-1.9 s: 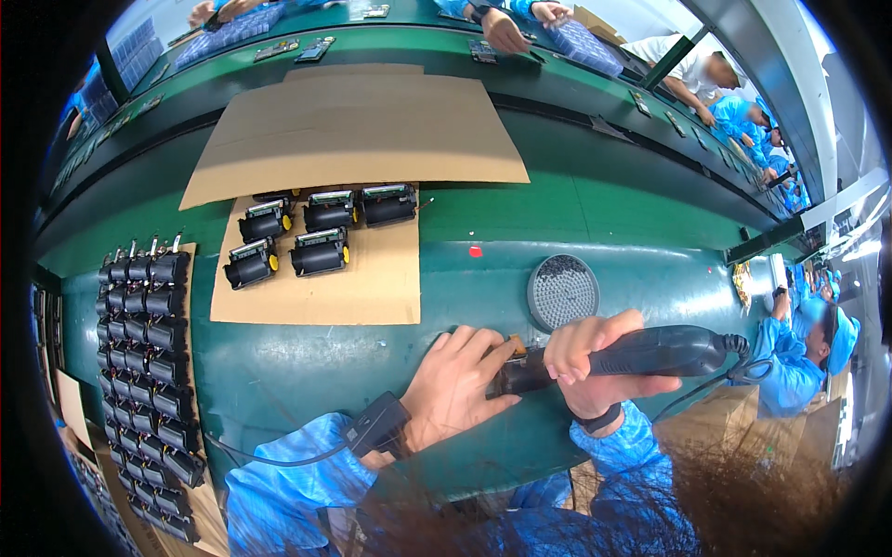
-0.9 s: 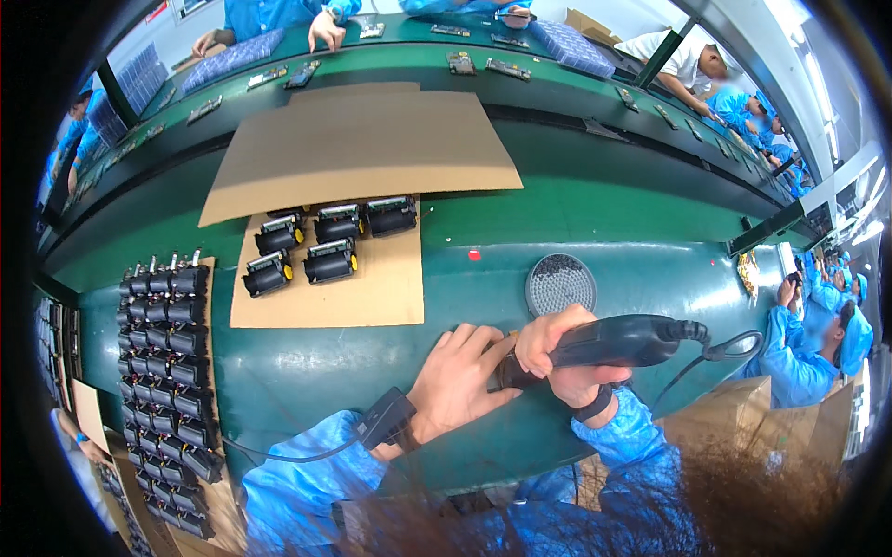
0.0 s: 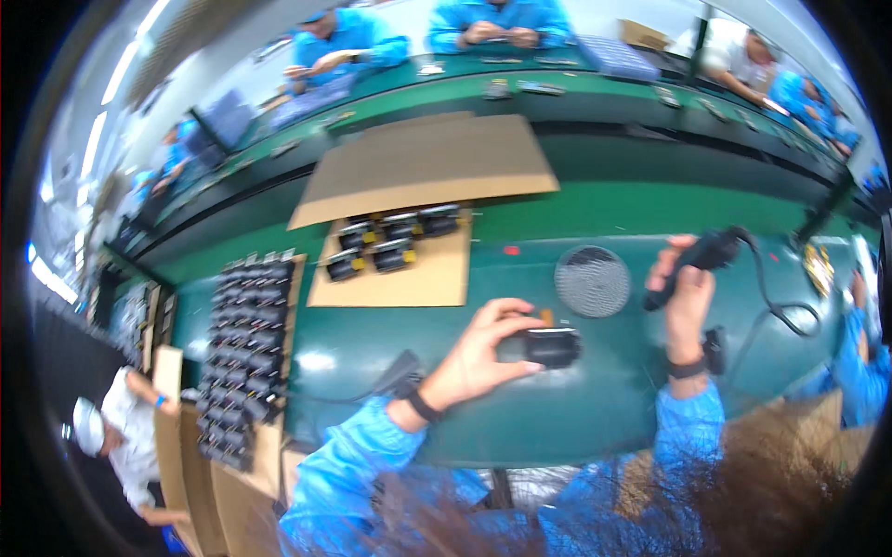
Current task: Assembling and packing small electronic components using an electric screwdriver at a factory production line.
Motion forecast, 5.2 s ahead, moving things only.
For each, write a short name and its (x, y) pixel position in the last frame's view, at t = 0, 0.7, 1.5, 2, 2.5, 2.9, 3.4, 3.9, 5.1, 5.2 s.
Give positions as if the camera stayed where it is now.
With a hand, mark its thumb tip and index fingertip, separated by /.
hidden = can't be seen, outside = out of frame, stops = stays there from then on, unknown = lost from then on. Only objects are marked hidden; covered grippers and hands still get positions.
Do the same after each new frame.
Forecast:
black electric screwdriver: (693, 265) (713, 261) (722, 263) (701, 265) (708, 271) (711, 275) (671, 263) (665, 259) (634, 307) (634, 307)
black printer module with yellow gear: (551, 347) (395, 407) (263, 428) stops
black printer module with yellow gear: (393, 256) (393, 256) (393, 256) (390, 256) (527, 347) (556, 347) stops
left hand: (536, 373)/(542, 326) (408, 432)/(387, 378) (284, 444)/(251, 420) (387, 290)/(384, 267) (519, 377)/(525, 321) (549, 377)/(559, 332) stops
right hand: (687, 269)/(671, 243) (689, 251)/(691, 246) (701, 251)/(702, 245) (682, 254)/(680, 250) (686, 260)/(685, 258) (685, 264)/(690, 259) (642, 256)/(649, 255) (637, 251)/(645, 251) (602, 310)/(613, 302) (599, 309)/(611, 303)

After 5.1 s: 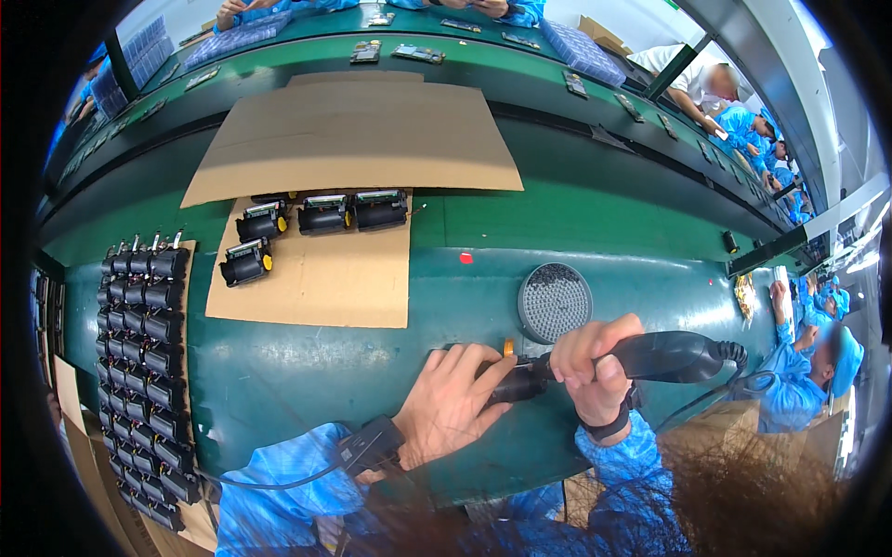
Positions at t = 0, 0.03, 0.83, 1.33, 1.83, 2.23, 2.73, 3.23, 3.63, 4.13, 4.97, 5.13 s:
black electric screwdriver: (634, 359) (634, 359) (666, 316) (650, 299) (670, 317) (622, 367) (610, 367) (599, 358) (678, 323) (651, 298) stops
black printer module with yellow gear: (513, 382) (513, 382) hidden hidden (514, 382) (511, 381) (508, 381) (506, 382) (509, 380) (429, 386) (202, 547) (200, 533)
right hand: (602, 362)/(604, 347) (599, 361)/(603, 348) (646, 295)/(648, 297) (620, 281)/(628, 284) (661, 295)/(661, 295) (581, 368)/(593, 352) (555, 365)/(570, 354) (536, 354)/(556, 349) (645, 309)/(644, 307) (626, 284)/(627, 289) (644, 276)/(639, 274) (644, 275)/(639, 273)

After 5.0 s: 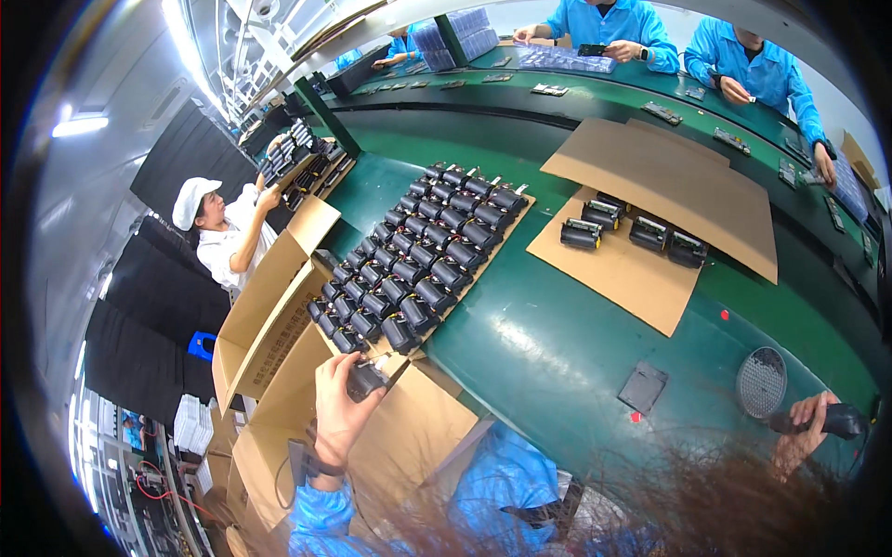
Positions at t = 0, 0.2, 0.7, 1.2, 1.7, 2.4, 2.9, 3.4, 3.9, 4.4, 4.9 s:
black printer module with yellow gear: (365, 379) (370, 373) (393, 346) (390, 353) (390, 353) (390, 353) (390, 353) (390, 353) hidden hidden hidden
black printer module with yellow gear: (687, 251) (687, 251) (687, 251) (687, 251) (687, 251) (687, 251) (686, 256) (683, 349) (684, 352) (686, 351) (698, 389)
flat black square jig: (643, 387) (643, 387) (643, 387) (643, 387) (643, 387) (669, 426) (707, 428) stops
left hand: (378, 395)/(361, 355) (379, 386)/(362, 354) (414, 365)/(398, 326) (663, 296)/(681, 265) (700, 316)/(717, 290) (679, 458)/(714, 406) (673, 274)/(683, 258) (670, 360)/(688, 319) (672, 341)/(681, 329) (661, 362)/(683, 324) (663, 408)/(695, 370)

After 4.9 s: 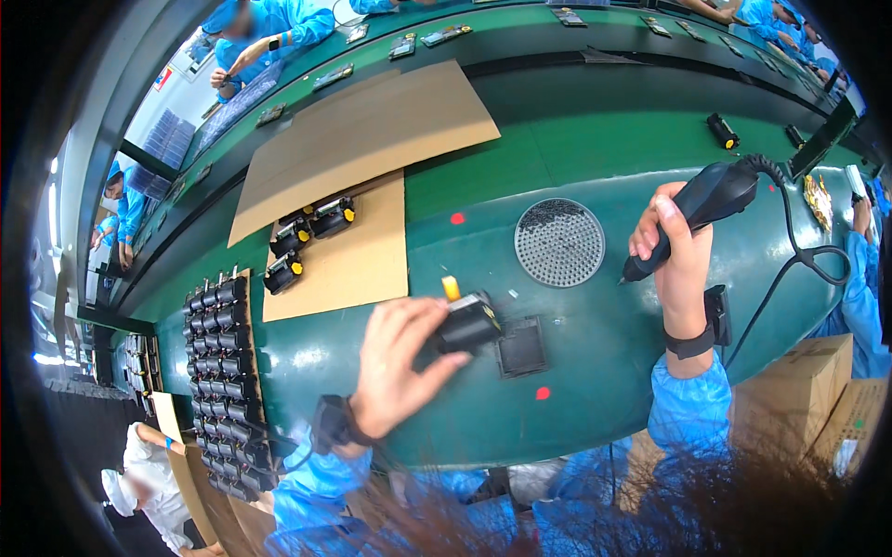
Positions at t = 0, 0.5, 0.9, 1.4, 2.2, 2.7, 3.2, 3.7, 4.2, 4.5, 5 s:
black electric screwdriver: (690, 216) (691, 221) (529, 355) (517, 357) (755, 241) (747, 237) (762, 245) (759, 252) (739, 245) (649, 222) (626, 221)
black printer module with yellow gear: (468, 323) (486, 335) (380, 302) (380, 304) (363, 263) (355, 242) stops
black printer module with yellow gear: (722, 132) (722, 132) (722, 132) (722, 132) (722, 132) (704, 133) (623, 151) (506, 347) (508, 341) (519, 333) (518, 333)
left hand: (459, 361)/(448, 309) (483, 373)/(461, 316) (392, 342)/(362, 293) (391, 342)/(361, 295) (426, 254)/(400, 200) (670, 136)/(681, 131) (577, 199)/(576, 144) (499, 381)/(508, 329) (506, 377)/(512, 325) stops
right hand: (663, 199)/(658, 203) (645, 224)/(646, 218) (553, 359)/(531, 335) (529, 371)/(528, 342) (725, 236)/(721, 230) (721, 224)/(719, 227) (735, 227)/(736, 229) (736, 231)/(737, 231) (707, 237)/(714, 216) (614, 222)/(611, 209) (599, 221)/(597, 215)

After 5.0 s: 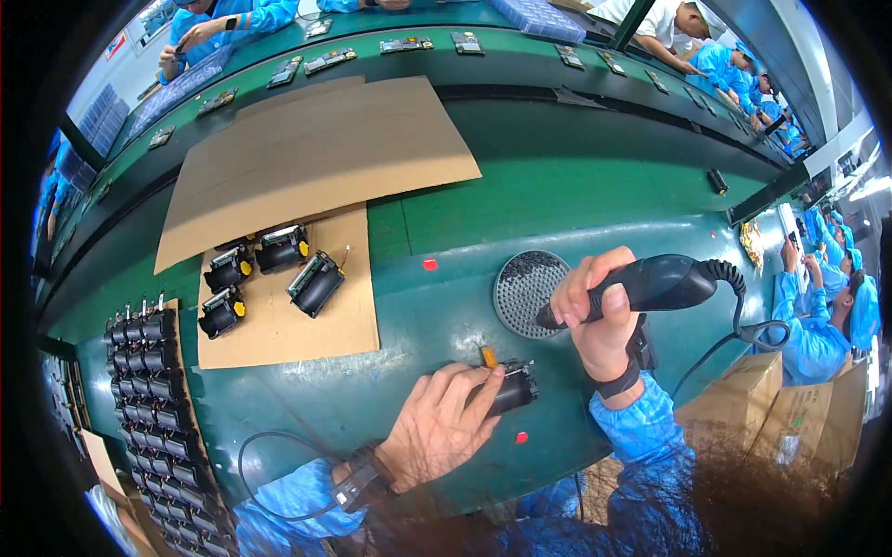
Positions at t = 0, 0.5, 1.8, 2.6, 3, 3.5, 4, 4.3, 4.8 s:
black electric screwdriver: (630, 291) (662, 329) (622, 384) (619, 366) (648, 320) (625, 279) (651, 314) (612, 404) (600, 414)
black printer module with yellow gear: (507, 387) (502, 390) (503, 392) (501, 393) (503, 390) (504, 389) (499, 392) (493, 394) (491, 394)
right hand: (612, 293)/(596, 279) (707, 338)/(647, 310) (598, 418)/(580, 371) (566, 379)/(584, 357) (617, 317)/(621, 307) (593, 265)/(599, 266) (672, 301)/(647, 296) (581, 443)/(579, 402) (549, 451)/(555, 415)

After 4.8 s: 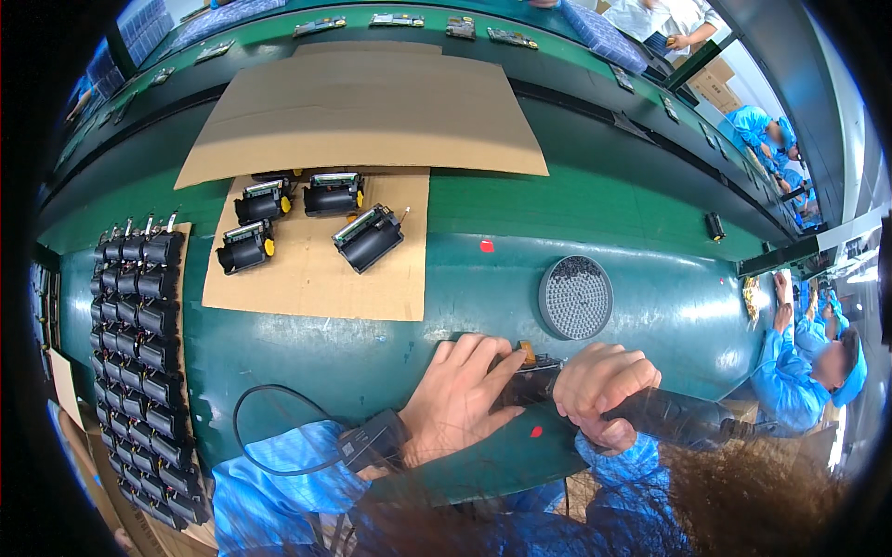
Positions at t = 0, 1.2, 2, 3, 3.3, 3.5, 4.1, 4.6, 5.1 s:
black electric screwdriver: (644, 408) (681, 306) (693, 399) hidden hidden hidden hidden hidden hidden
black printer module with yellow gear: (527, 383) (545, 395) (560, 460) outside outside outside hidden hidden hidden
left hand: (512, 411)/(522, 356) (510, 398)/(518, 342) (532, 437)/(518, 382) (211, 548)/(189, 533) (203, 532)/(190, 523) (204, 529)/(195, 525) (182, 511)/(150, 499) (159, 434)/(133, 415) (150, 402)/(131, 382)
right hand: (603, 437)/(608, 405) (710, 281)/(681, 286) (579, 428)/(579, 376) outside (311, 548)/(281, 545) (306, 541)/(281, 537) (272, 513)/(258, 499) (243, 505)/(196, 469) (217, 463)/(180, 425)

